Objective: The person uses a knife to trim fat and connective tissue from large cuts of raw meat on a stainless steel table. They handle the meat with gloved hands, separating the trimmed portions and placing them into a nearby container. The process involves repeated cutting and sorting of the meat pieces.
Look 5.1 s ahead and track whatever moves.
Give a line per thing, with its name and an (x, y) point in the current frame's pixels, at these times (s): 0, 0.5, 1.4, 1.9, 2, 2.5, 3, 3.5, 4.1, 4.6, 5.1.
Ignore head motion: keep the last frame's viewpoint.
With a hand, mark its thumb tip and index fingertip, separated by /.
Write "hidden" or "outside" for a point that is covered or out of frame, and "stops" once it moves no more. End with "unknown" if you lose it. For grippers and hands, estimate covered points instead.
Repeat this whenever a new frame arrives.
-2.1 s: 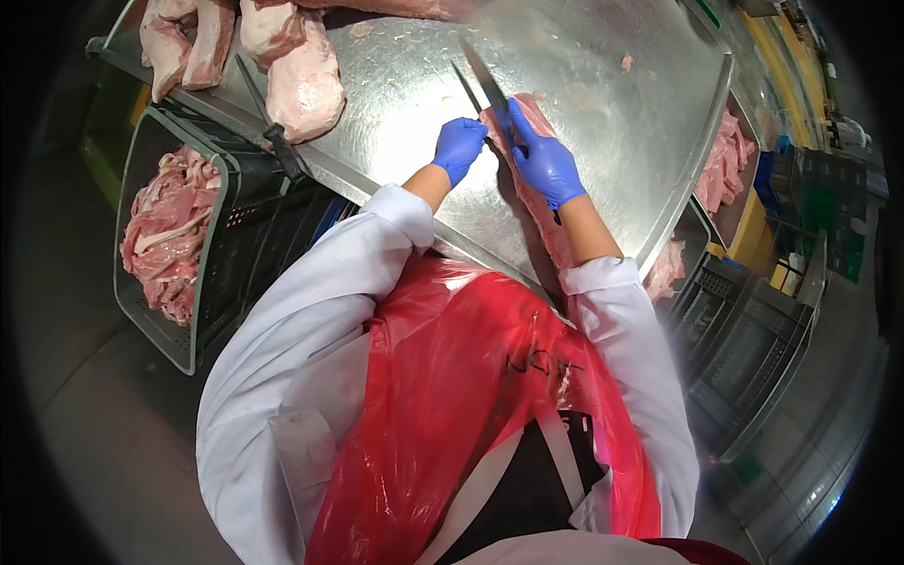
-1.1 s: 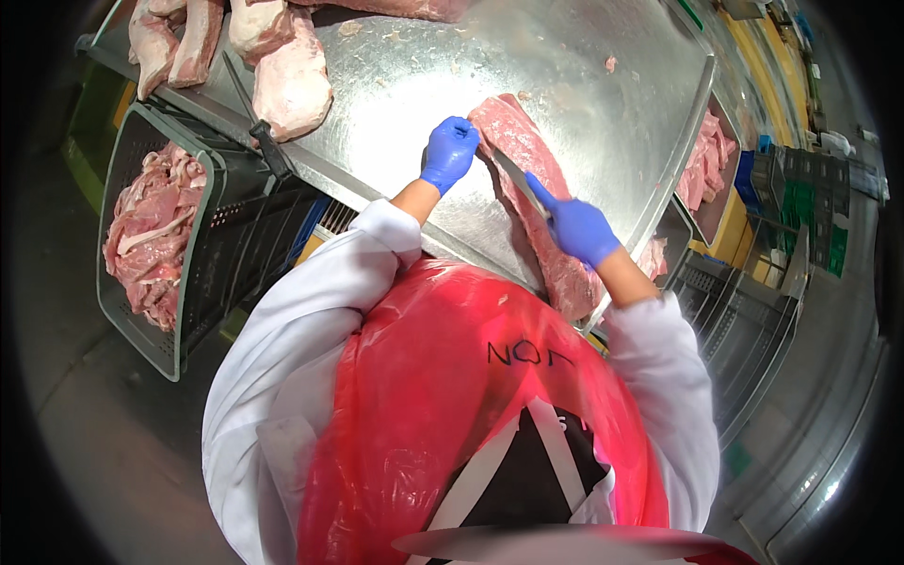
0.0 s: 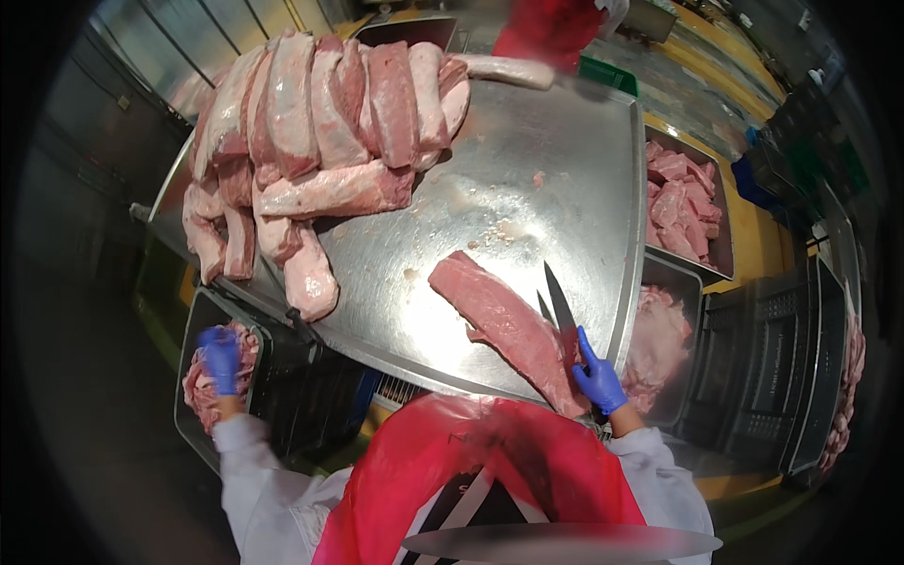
large black-handled knife: (566, 322) (571, 321) (541, 262) (525, 305) (521, 294) (559, 400) (540, 321) (584, 431) (576, 444) (530, 371) (538, 378)
long pork loin: (511, 328) (525, 315) (531, 303) stops
small pink meat sliver: hidden hidden hidden hidden hidden (452, 292) (435, 281) stops
thin strip of sinew: hidden hidden hidden hidden hidden hidden (519, 348) (508, 361) (494, 370) (504, 371) (513, 389)
left hand: (218, 329)/(217, 329) (495, 306)/(496, 315) (505, 282)/(504, 280) (491, 259)/(492, 257) (494, 247)/(491, 246) (450, 289)/(450, 278) (516, 350)/(516, 349) (483, 345)/(481, 345) (458, 339)/(453, 340) (442, 291)/(441, 294) (505, 391)/(503, 387)
right hand: (576, 369)/(584, 328) (572, 358)/(588, 322) (540, 286)/(554, 246) (553, 332)/(536, 298) (548, 323)/(532, 289) (581, 436)/(569, 394) (554, 364)/(555, 324) (610, 462)/(598, 425) (601, 475)/(593, 439) (543, 411)/(549, 373) (551, 419)/(557, 379)

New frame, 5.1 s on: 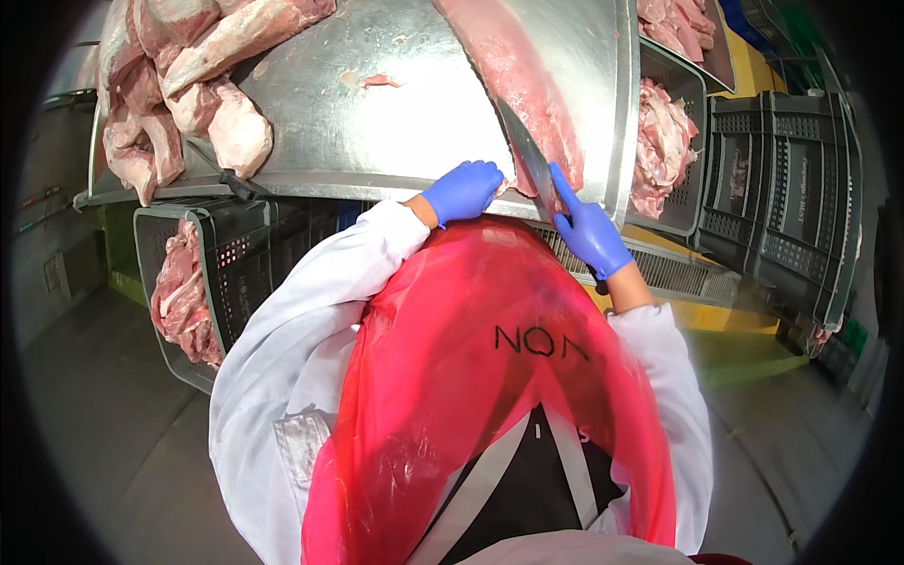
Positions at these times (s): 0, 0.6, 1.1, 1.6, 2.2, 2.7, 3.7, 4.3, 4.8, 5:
large black-handled knife: (534, 165) (556, 212) (587, 112) (538, 75) (648, 168) (625, 184) (502, 57) (519, 40) (504, 62) (494, 99)
long pork loin: (523, 82) (523, 82) (523, 82) (523, 82) (442, 54) (435, 25) (420, 30) (425, 35) (428, 42) (436, 41)
small pink meat sliver: (377, 81) (400, 85) (323, 100) hidden hidden hidden hidden hidden hidden hidden
thin strip of sinew: (504, 185) (394, 85) (318, 100) hidden hidden hidden hidden hidden hidden hidden
left hand: (495, 190)/(493, 187) (398, 88)/(398, 77) (317, 104)/(318, 91) (180, 269)/(158, 261) (434, 97)/(414, 39) (409, 69)/(405, 11) (395, 50)/(411, 15) (392, 54)/(409, 13) (390, 65)/(411, 17) (396, 66)/(415, 16)
right hand: (560, 217)/(558, 164) (588, 274)/(582, 219) (582, 159)/(607, 117) (531, 119)/(554, 80) (627, 192)/(658, 173) (599, 211)/(629, 198) (485, 66)/(523, 45) (509, 53)/(536, 29) (494, 68)/(524, 46) (487, 118)/(516, 85)

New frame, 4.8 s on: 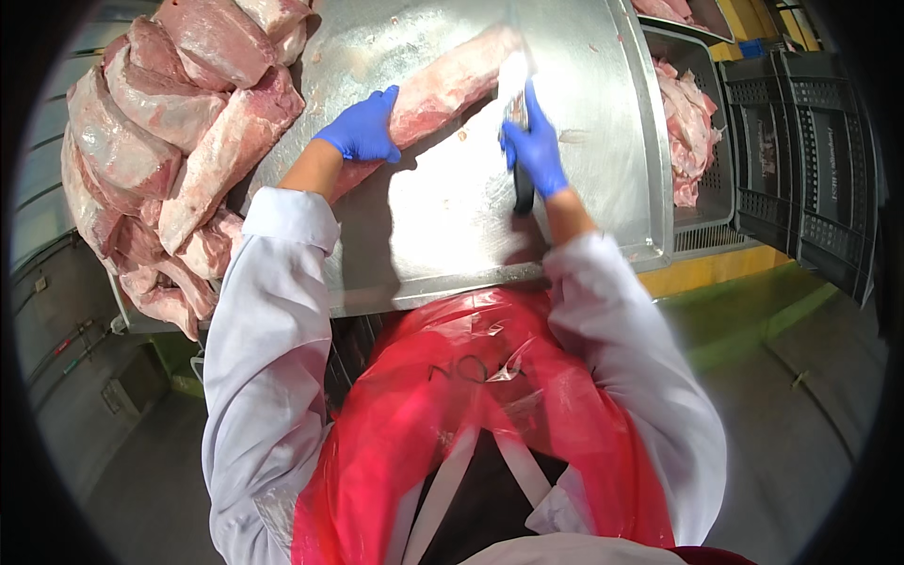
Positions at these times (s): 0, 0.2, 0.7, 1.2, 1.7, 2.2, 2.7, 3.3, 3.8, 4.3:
large black-handled knife: (514, 113) (517, 160) (625, 126) (501, 87) (521, 129) (463, 96) (450, 161) (405, 183) (356, 172) (354, 244)
long pork loin: (421, 107) (430, 104) (418, 122) (395, 133) stops
long strip of fat: hidden hidden hidden hidden (474, 72) (459, 55) (430, 88) (399, 109) (354, 128) (298, 165)
left hand: (393, 154)/(392, 87) (401, 155)/(396, 86) (517, 89)/(512, 85) (486, 69)/(469, 82) (473, 54)/(468, 70) (461, 45)/(462, 48) (492, 13)/(486, 17) outside outside outside
right hand: (507, 125)/(528, 85) (515, 182)/(536, 138) (617, 171)/(635, 127) (522, 130)/(518, 83) (532, 152)/(522, 100) (474, 117)/(457, 70) (470, 179)/(456, 149) (424, 201)/(423, 182) (375, 202)/(361, 160) (367, 261)/(352, 237)

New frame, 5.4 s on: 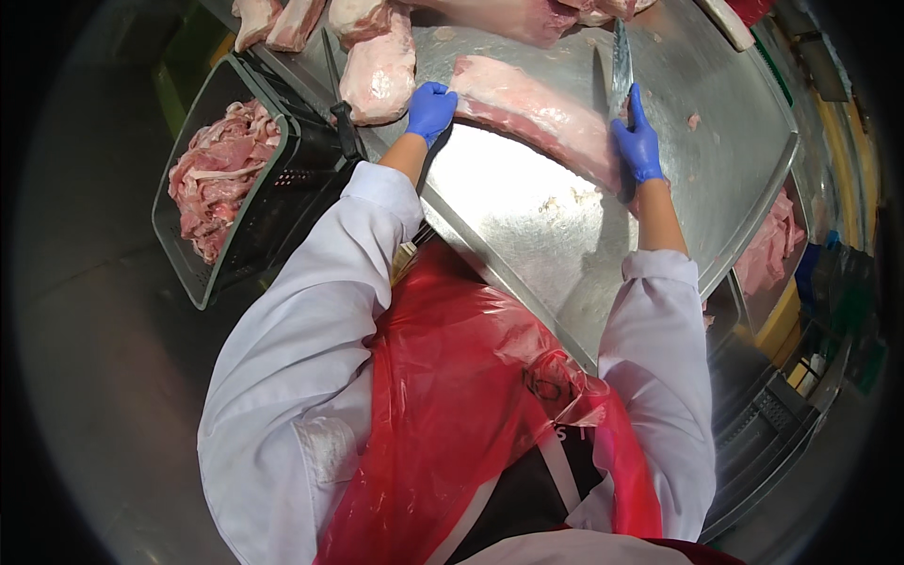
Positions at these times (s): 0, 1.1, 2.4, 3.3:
large black-handled knife: (621, 78) (530, 120) (572, 179) (640, 308)
long pork loin: (544, 120) (589, 182) stops
narrow strip of fatty meat: hidden (517, 117) (510, 124) (307, 82)
left hand: (455, 94)/(445, 93) (514, 118)/(510, 117) (506, 128)/(501, 125) (274, 93)/(263, 87)
right hand: (618, 121)/(635, 84) (567, 148)/(542, 114) (619, 216)/(586, 184) (658, 363)/(654, 331)

